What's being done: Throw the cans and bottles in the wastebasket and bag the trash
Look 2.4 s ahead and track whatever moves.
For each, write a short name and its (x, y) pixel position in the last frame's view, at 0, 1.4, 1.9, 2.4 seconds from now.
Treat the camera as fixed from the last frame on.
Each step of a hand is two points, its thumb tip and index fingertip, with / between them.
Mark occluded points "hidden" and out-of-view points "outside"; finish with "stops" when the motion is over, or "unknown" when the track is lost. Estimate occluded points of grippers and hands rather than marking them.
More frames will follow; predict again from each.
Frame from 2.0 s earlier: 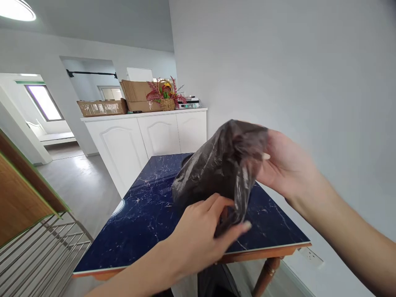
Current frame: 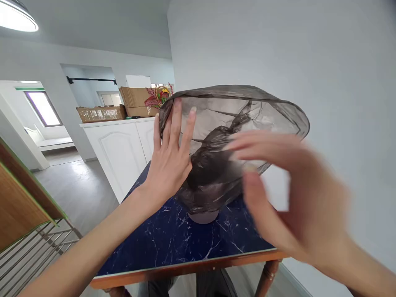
black plastic trash bag: (223, 148) (201, 176) (202, 180) (203, 182)
left hand: (202, 151)/(197, 109) (189, 175)/(186, 170) (180, 169)/(181, 179) (173, 177)/(181, 171)
right hand: (240, 173)/(238, 144) (192, 176)/(194, 173) (206, 151)/(204, 158) (222, 165)/(211, 166)

